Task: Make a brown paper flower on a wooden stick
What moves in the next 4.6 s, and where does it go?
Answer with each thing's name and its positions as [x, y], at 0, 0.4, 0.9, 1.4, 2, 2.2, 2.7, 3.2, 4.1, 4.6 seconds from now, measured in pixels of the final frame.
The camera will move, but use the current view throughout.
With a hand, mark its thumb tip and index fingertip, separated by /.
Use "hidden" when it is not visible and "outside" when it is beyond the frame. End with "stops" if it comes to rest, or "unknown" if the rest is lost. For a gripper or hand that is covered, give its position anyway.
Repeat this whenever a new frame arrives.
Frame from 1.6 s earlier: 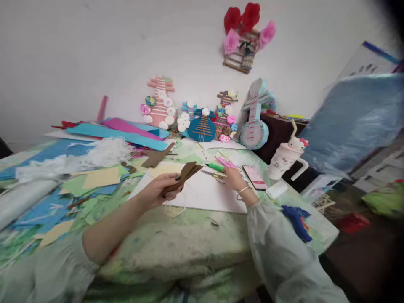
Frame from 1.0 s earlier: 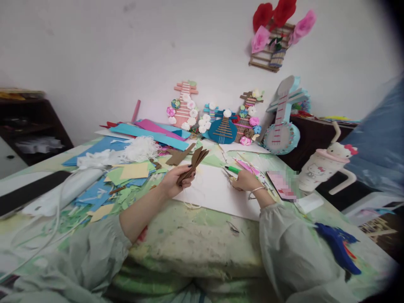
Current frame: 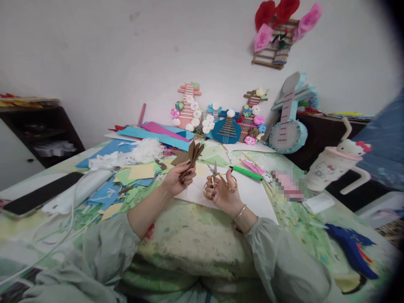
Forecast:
folded brown paper: [191, 162] [191, 162] [192, 163] [202, 180] [115, 127] [162, 138] [217, 183] [217, 184] [208, 173] [213, 177]
gold-handled scissors: [217, 179] [230, 175] [226, 178] [224, 177] [232, 182] [238, 183] stops
left hand: [192, 165]/[193, 166] [191, 165]/[192, 166] [192, 166]/[194, 167] [198, 180]/[202, 181] [119, 126]/[115, 126] [159, 142]/[160, 142] [213, 184]/[212, 184] [213, 187]/[217, 182] [208, 174]/[206, 175] [213, 179]/[211, 179]
right hand: [231, 168]/[212, 179] [235, 165]/[222, 176] [223, 180]/[221, 177] [225, 177]/[222, 178] [234, 174]/[233, 179] [247, 171]/[247, 180] [225, 184]/[220, 178] [221, 183]/[223, 178] [216, 185]/[215, 189] [213, 186]/[212, 186]

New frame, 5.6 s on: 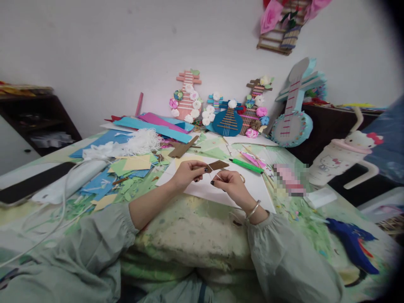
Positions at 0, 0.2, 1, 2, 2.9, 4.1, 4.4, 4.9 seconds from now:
folded brown paper: [210, 167] [210, 166] [220, 200] [208, 167] [211, 166] [208, 183] [205, 160] [211, 166]
short white string: [210, 171] [209, 171] [214, 200] [206, 171] [210, 171] [204, 182] [202, 161] [211, 171]
left hand: [209, 169]/[209, 168] [209, 168]/[210, 167] [214, 199]/[213, 195] [207, 169]/[205, 168] [210, 169]/[209, 168] [200, 180]/[201, 181] [199, 166]/[202, 166] [207, 169]/[208, 167]
right hand: [212, 182]/[215, 186] [211, 178]/[211, 184] [215, 186]/[218, 191] [223, 180]/[216, 183] [217, 185]/[214, 190] [218, 174]/[218, 179] [217, 176]/[212, 180] [212, 185]/[212, 191]

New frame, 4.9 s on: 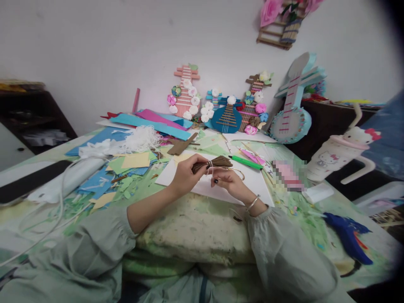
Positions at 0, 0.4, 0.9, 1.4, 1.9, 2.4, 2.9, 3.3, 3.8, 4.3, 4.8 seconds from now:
folded brown paper: [211, 163] [212, 166] [209, 164] [207, 160] [210, 165] [209, 167] [209, 172] [210, 173] [215, 171] [204, 168] [202, 164]
short white string: [211, 168] [209, 171] [207, 170] [208, 165] [208, 169] [208, 171] [211, 172] [212, 173] [211, 177] [208, 169] [204, 166]
left hand: [207, 166]/[208, 164] [207, 169]/[214, 162] [208, 166]/[207, 164] [207, 163]/[208, 160] [211, 166]/[209, 165] [210, 167]/[208, 166] [210, 173]/[210, 171] [213, 173]/[207, 169] [212, 177]/[213, 175] [207, 169]/[207, 166] [204, 164]/[204, 160]
right hand: [212, 182]/[213, 188] [214, 180]/[211, 187] [214, 180]/[211, 183] [214, 179]/[215, 182] [210, 177]/[205, 170] [218, 185]/[210, 186] [215, 175]/[213, 180] [215, 175]/[214, 181] [213, 177]/[212, 185] [219, 171]/[216, 174] [214, 176]/[212, 176]

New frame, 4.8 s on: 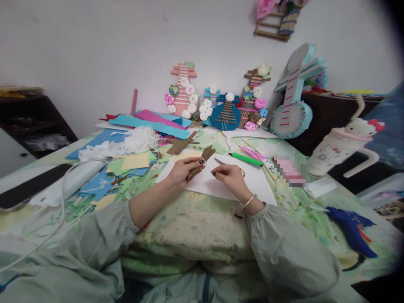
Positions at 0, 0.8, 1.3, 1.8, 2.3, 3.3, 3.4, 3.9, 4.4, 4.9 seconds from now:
folded brown paper: [201, 162] [207, 169] [206, 171] [210, 181] [210, 183] stops
short white string: [203, 164] [208, 168] [208, 170] [208, 176] [207, 174] [209, 179] stops
left hand: [203, 162]/[203, 159] [212, 169]/[209, 166] [207, 169]/[211, 169] [207, 176]/[206, 175] [210, 171]/[208, 170] [209, 184]/[208, 180] [209, 184]/[209, 181] [211, 182]/[209, 181] [208, 182]/[207, 181] [210, 178]/[206, 178]
right hand: [214, 174]/[211, 174] [210, 166]/[207, 169] [211, 170]/[209, 160] [210, 172]/[207, 166] [207, 173]/[209, 173] [210, 181]/[210, 179] [210, 181]/[211, 178] [210, 181]/[210, 180] [211, 178]/[212, 179] [209, 176]/[211, 178]

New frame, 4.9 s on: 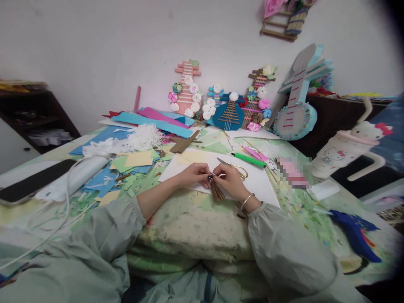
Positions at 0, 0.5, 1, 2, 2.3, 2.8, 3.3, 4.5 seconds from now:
left hand: [214, 177]/[209, 177] [209, 187]/[205, 186] [212, 178]/[210, 178] [214, 180]/[212, 176] [213, 176]/[210, 176] [212, 172]/[208, 174] [211, 172]/[212, 174] [210, 173]/[213, 176]

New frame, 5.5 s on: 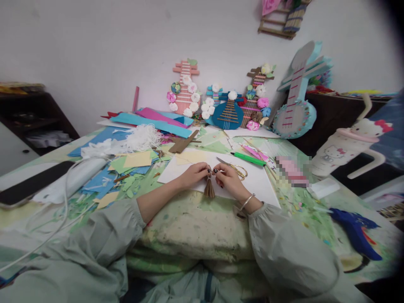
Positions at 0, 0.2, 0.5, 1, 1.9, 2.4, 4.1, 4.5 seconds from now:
folded brown paper: [210, 183] [209, 183] [208, 183] [211, 176] [211, 177] [210, 176] [227, 159] [220, 163]
short white string: [210, 175] [210, 175] [210, 174] [209, 172] [209, 174] [208, 173] [228, 159] [220, 163]
left hand: [210, 171]/[210, 176] [211, 171]/[210, 176] [212, 172]/[209, 176] [207, 166]/[207, 170] [207, 166]/[201, 169] [208, 165]/[201, 169] [179, 142]/[183, 143] [176, 142]/[176, 138]
right hand: [214, 171]/[214, 174] [213, 170]/[214, 177] [212, 172]/[214, 176] [216, 175]/[217, 177] [219, 176]/[219, 178] [218, 175]/[220, 177] [232, 164]/[229, 161] [231, 168]/[228, 160]

